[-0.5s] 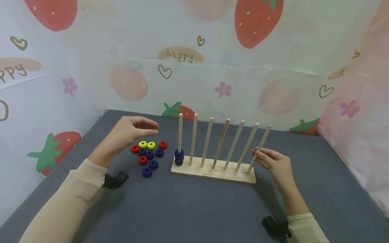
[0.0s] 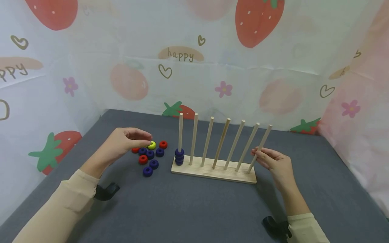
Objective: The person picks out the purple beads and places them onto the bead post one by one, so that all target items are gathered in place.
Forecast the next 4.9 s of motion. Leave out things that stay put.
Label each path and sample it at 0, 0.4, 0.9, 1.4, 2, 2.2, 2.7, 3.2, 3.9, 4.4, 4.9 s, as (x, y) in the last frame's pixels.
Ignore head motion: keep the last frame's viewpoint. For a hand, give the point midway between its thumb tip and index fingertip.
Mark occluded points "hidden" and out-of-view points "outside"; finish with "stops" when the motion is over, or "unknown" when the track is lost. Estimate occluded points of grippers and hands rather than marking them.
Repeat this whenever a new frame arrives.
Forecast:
purple bead: (148, 171) (148, 171) (148, 171) (148, 171) (148, 172) (148, 172) (148, 172) (149, 161) (152, 141) (155, 130) (157, 121)
left hand: (153, 139) (151, 145) (151, 153) (151, 160) (151, 165) (151, 166) (151, 168) (153, 158) (155, 138) (157, 129) (160, 120)

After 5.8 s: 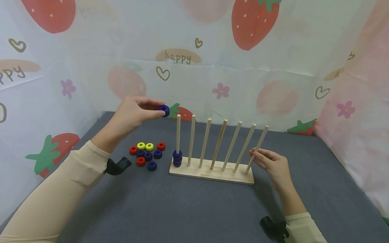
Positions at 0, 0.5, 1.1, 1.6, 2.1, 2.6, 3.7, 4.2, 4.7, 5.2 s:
purple bead: (164, 111) (169, 110) (175, 109) (178, 112) (179, 127) (178, 149) stops
left hand: (166, 111) (170, 109) (176, 109) (180, 112) (179, 114) (165, 125) (156, 144) (156, 148) (157, 153) (157, 160)

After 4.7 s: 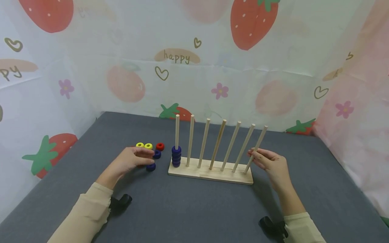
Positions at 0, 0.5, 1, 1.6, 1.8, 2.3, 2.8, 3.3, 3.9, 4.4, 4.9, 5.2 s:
purple bead: (151, 167) (152, 166) (153, 168) (154, 169) (153, 167) (152, 160) (152, 149) (154, 136) (158, 125) (161, 117) (164, 113) (166, 111)
left hand: (156, 154) (156, 160) (156, 165) (156, 165) (155, 163) (155, 156) (154, 146) (156, 134) (160, 123) (163, 116) (165, 112) (167, 111)

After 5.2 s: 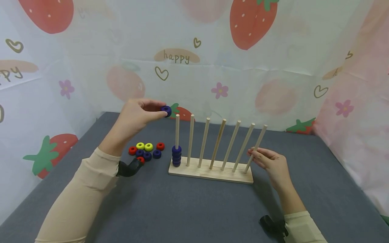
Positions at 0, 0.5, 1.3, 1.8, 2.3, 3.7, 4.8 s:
purple bead: (166, 111) (171, 109) (177, 112) (177, 139) (177, 145) stops
left hand: (167, 111) (172, 109) (177, 111) (177, 114) (159, 123) (144, 142) (144, 151)

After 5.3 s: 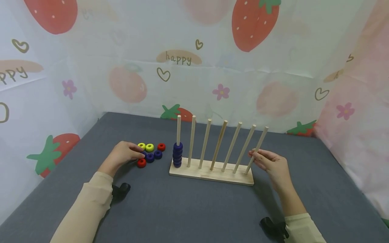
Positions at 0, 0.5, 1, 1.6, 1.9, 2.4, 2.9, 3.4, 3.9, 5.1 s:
purple bead: (143, 155) (142, 150) (146, 136) (153, 123) (158, 117) (166, 111) (174, 110) (178, 112) (180, 115) (178, 141)
left hand: (146, 151) (146, 147) (150, 134) (156, 121) (160, 116) (168, 110) (174, 109) (178, 111) (179, 114) (154, 136)

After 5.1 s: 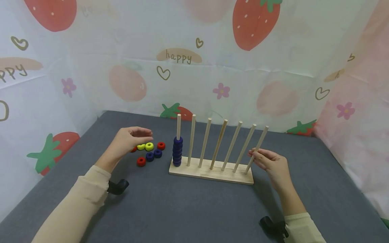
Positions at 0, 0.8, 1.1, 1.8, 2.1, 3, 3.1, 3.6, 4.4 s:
purple bead: (150, 157) (150, 157) (150, 157) (149, 155) (148, 145) (159, 122) (160, 119) (166, 111) (177, 111)
left hand: (154, 135) (152, 148) (153, 151) (153, 152) (150, 143) (161, 120) (162, 118) (167, 111) (178, 111)

